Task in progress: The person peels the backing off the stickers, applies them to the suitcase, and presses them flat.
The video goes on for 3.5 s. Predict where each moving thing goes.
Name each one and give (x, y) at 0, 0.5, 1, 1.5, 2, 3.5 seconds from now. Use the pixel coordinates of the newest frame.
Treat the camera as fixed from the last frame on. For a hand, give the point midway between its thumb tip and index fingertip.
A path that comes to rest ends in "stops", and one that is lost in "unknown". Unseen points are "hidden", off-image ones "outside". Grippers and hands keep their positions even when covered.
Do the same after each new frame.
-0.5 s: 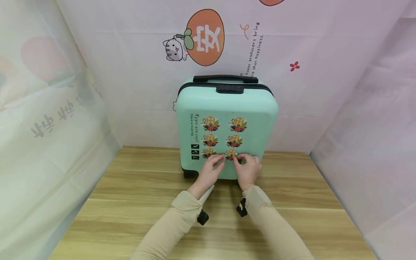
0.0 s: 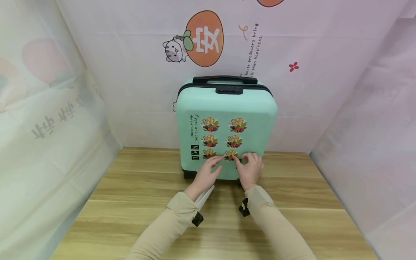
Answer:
left hand: (227, 161) (222, 167) (219, 166) (214, 168) stops
right hand: (241, 158) (240, 163) (233, 168) (230, 167) (233, 164) (239, 168)

